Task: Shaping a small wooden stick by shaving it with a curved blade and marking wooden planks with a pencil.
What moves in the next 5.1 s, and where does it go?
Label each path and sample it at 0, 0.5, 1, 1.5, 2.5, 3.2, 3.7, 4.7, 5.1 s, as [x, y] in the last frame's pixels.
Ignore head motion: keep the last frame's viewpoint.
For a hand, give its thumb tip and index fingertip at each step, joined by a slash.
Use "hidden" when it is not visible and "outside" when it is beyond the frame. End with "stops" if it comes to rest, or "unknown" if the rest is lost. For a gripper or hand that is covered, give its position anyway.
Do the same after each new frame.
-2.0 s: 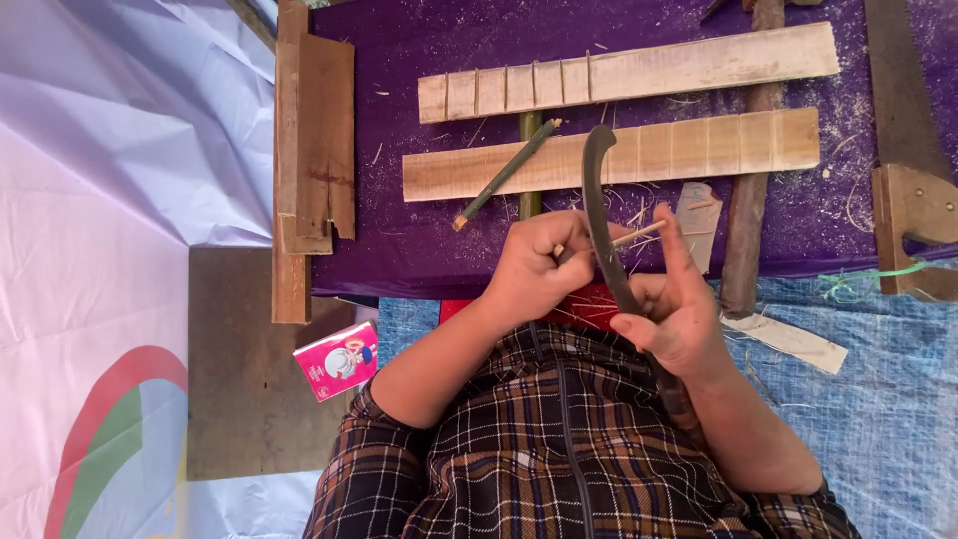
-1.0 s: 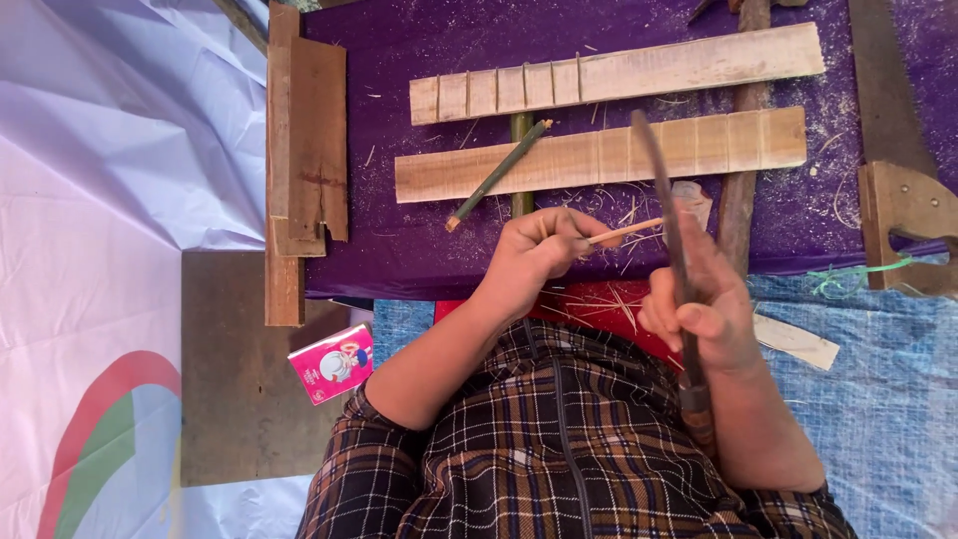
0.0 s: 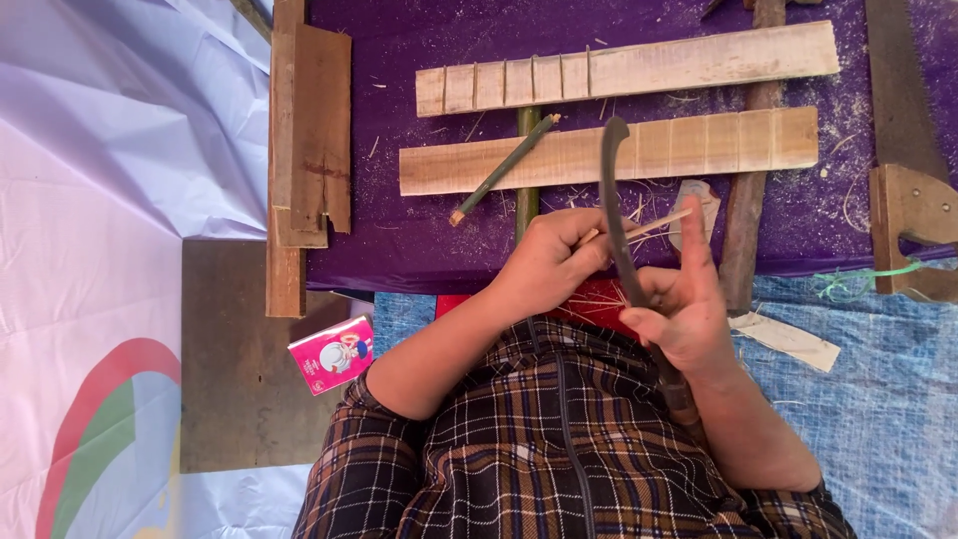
curved sickle blade: [632, 284] [610, 281] [612, 280] [650, 277] [692, 264] [626, 277] [604, 281] [678, 264] [881, 325]
small pale wooden stick: [644, 229] [626, 238] [623, 238] [613, 231] [612, 235] [602, 249] [617, 230] [615, 271] [597, 250]
left hand: [615, 239]/[623, 250] [599, 247]/[604, 263] [595, 245]/[599, 256] [594, 239]/[604, 228] [575, 245]/[584, 248] [590, 255]/[607, 259] [585, 248]/[582, 253] [573, 275]/[590, 278] [582, 269]/[596, 273]
right hand: [623, 316]/[692, 202] [605, 323]/[674, 214] [603, 318]/[675, 205] [635, 306]/[685, 190] [669, 279]/[695, 210] [613, 311]/[650, 220] [599, 316]/[671, 210] [652, 289]/[689, 214] [828, 317]/[830, 285]

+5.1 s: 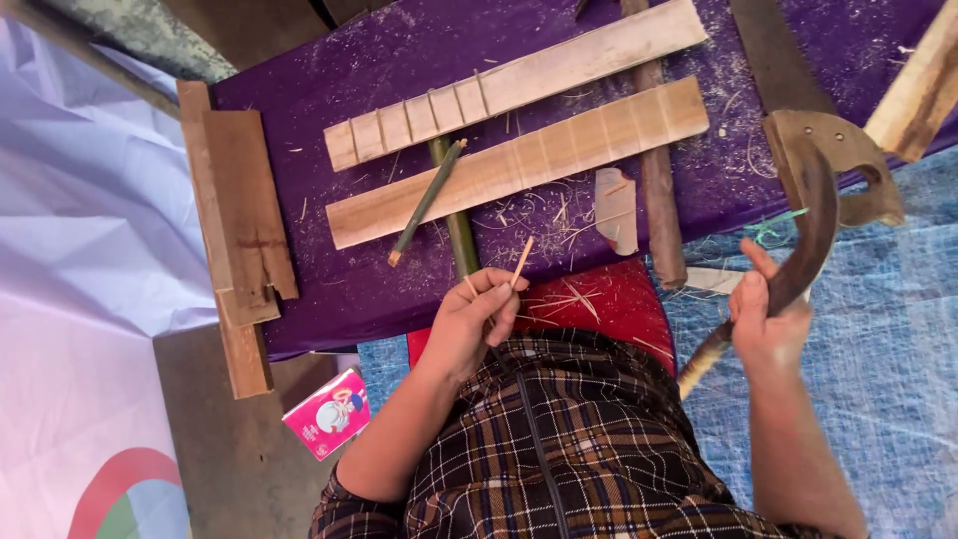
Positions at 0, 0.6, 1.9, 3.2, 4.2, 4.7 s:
curved sickle blade: [801, 269] [725, 235] [684, 212] stops
small pale wooden stick: [519, 265] [562, 251] hidden [654, 101] [659, 114] [656, 114]
thin darker bamboo stick: [472, 286] hidden hidden [430, 287] [445, 295] [449, 294]
left hand: [510, 286]/[523, 286] [550, 274]/[557, 263] [436, 233]/[436, 226] [421, 278]/[434, 279] [434, 287]/[443, 287] [441, 288]/[451, 288]
right hand: [750, 274]/[748, 242] [696, 251]/[735, 232] [673, 162]/[669, 167] [670, 113]/[669, 108] [669, 111]/[657, 99] [672, 115]/[663, 96]

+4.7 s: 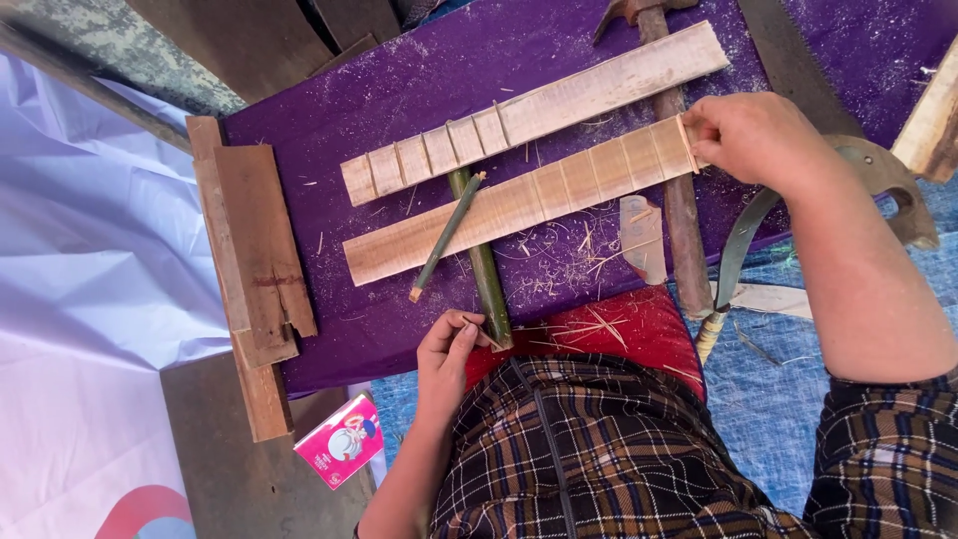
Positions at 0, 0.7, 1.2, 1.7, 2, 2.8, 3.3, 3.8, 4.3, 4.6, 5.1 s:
thin darker bamboo stick: [481, 332] [598, 256] [667, 137] [663, 145] stops
left hand: [471, 326]/[481, 325] [586, 252]/[589, 247] [529, 286]/[537, 272] [457, 304]/[462, 296] [452, 301]/[459, 292] [460, 302]/[466, 299] stops
right hand: [701, 142]/[689, 122] [608, 268]/[621, 262] [695, 151]/[688, 144] [668, 168]/[672, 158] [660, 175]/[664, 154] [668, 201]/[662, 109] [660, 198]/[641, 110] [657, 194]/[643, 120] [681, 177]/[665, 71] [702, 183]/[690, 89] [686, 181]/[675, 102]

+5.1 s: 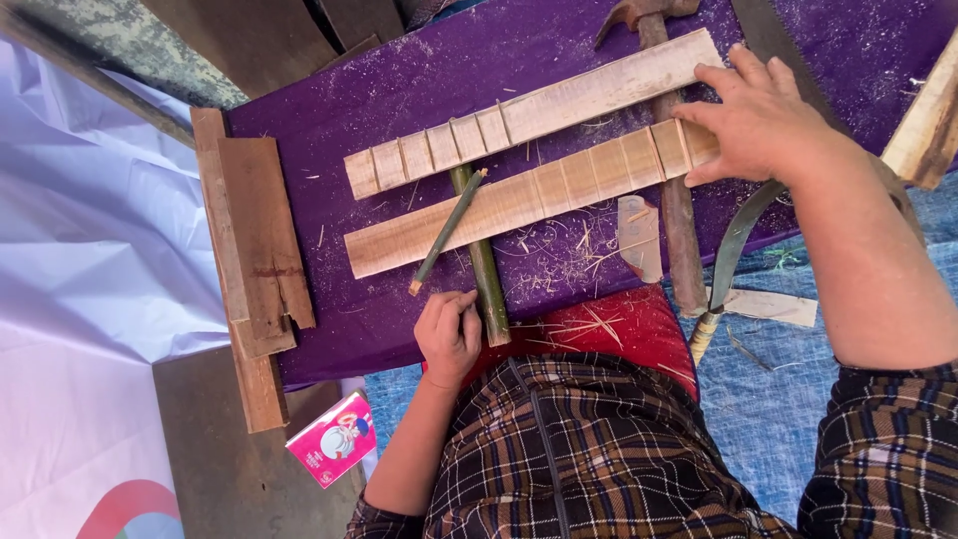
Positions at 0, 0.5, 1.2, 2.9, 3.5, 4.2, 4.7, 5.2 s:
small pale wooden stick: [684, 145] [683, 146] [685, 145] [708, 156] [723, 186] [651, 425] [550, 289] [505, 304]
right hand: [684, 185]/[675, 108] [686, 183]/[671, 106] [694, 183]/[676, 104] [679, 188]/[688, 102] [694, 217]/[702, 121] [619, 380]/[597, 299] [721, 296]/[750, 275] [720, 275]/[761, 247]

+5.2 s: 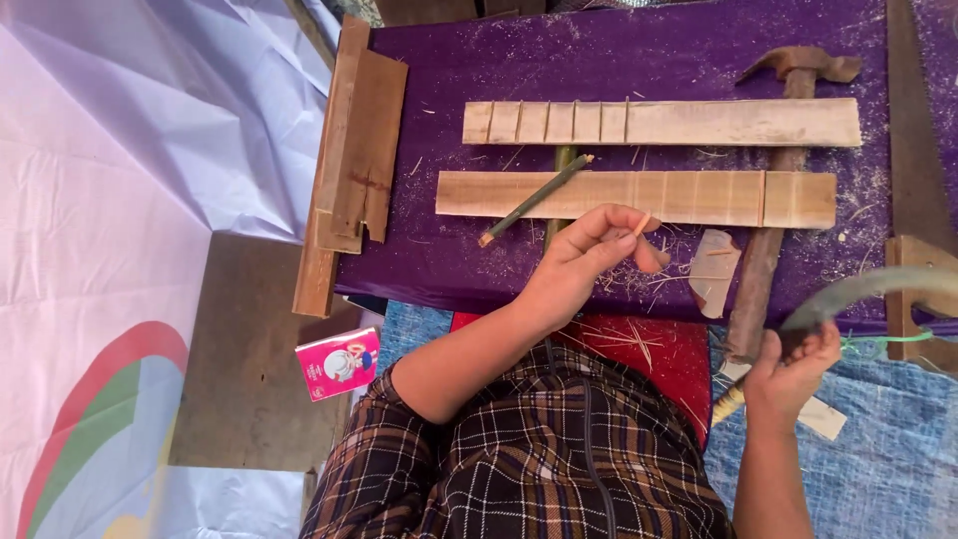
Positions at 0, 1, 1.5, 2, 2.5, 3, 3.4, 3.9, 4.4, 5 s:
curved sickle blade: [816, 310] [624, 313] [600, 313] [603, 311] [617, 319] [603, 316] [564, 332] [629, 315] [594, 314] [648, 309]
small pale wooden stick: [639, 228] hidden hidden hidden [579, 265] hidden hidden hidden [594, 272] [598, 266]
left hand: [630, 239]/[650, 231] [606, 257]/[616, 261] [600, 322]/[612, 309] [594, 304]/[597, 301] [573, 268]/[576, 268] [587, 282]/[595, 287] [560, 319]/[570, 324] [526, 251]/[551, 254] [578, 289]/[580, 281] [568, 292]/[581, 284]
right hand: [776, 339]/[829, 325] [616, 363]/[658, 264] [600, 368]/[632, 279] [602, 368]/[642, 273] [622, 379]/[634, 270] [605, 377]/[617, 283] [575, 395]/[584, 315] [619, 382]/[649, 268] [590, 373]/[609, 283] [641, 332]/[642, 256]

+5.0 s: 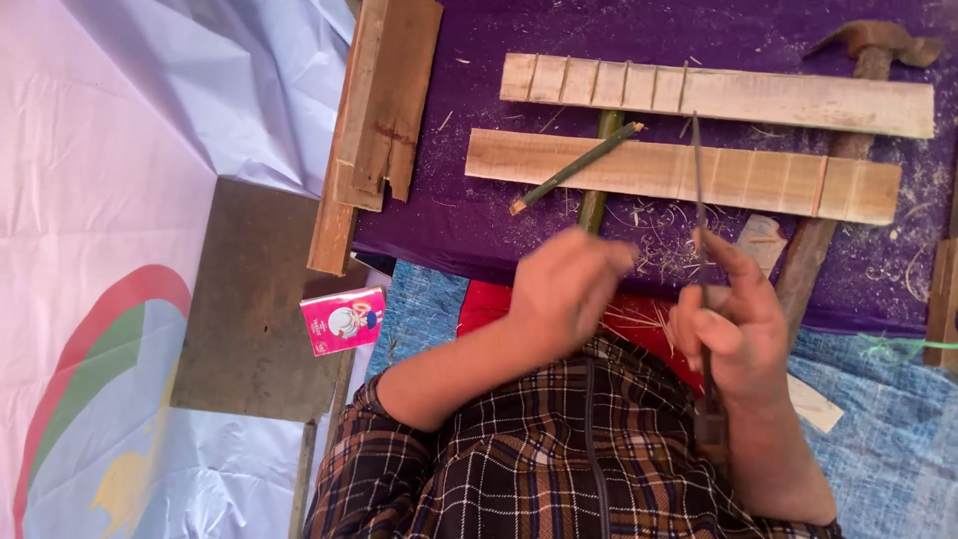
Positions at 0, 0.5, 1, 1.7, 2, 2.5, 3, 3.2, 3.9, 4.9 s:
curved sickle blade: [704, 292] [651, 286] [651, 290] [665, 293] [667, 292] [655, 300] [736, 301] [729, 306] [755, 299] [695, 307]
small pale wooden stick: [658, 242] [662, 237] [662, 244] [674, 245] [680, 246] [670, 265] [649, 240] [660, 244] [696, 262] [719, 263]
left hand: [618, 268]/[633, 260] [645, 247]/[649, 240] [648, 257]/[639, 264] [664, 251]/[665, 252] [669, 247]/[670, 254] [657, 265]/[659, 281] [639, 250]/[652, 246] [653, 251]/[662, 248] [657, 271]/[659, 272] [662, 272]/[663, 282]
right hand: [691, 315]/[700, 233] [637, 338]/[669, 245] [638, 344]/[668, 249] [654, 349]/[692, 246] [649, 346]/[686, 249] [642, 346]/[671, 263] [726, 339]/[754, 254] [728, 345]/[723, 246] [767, 329]/[731, 260] [718, 334]/[667, 291]

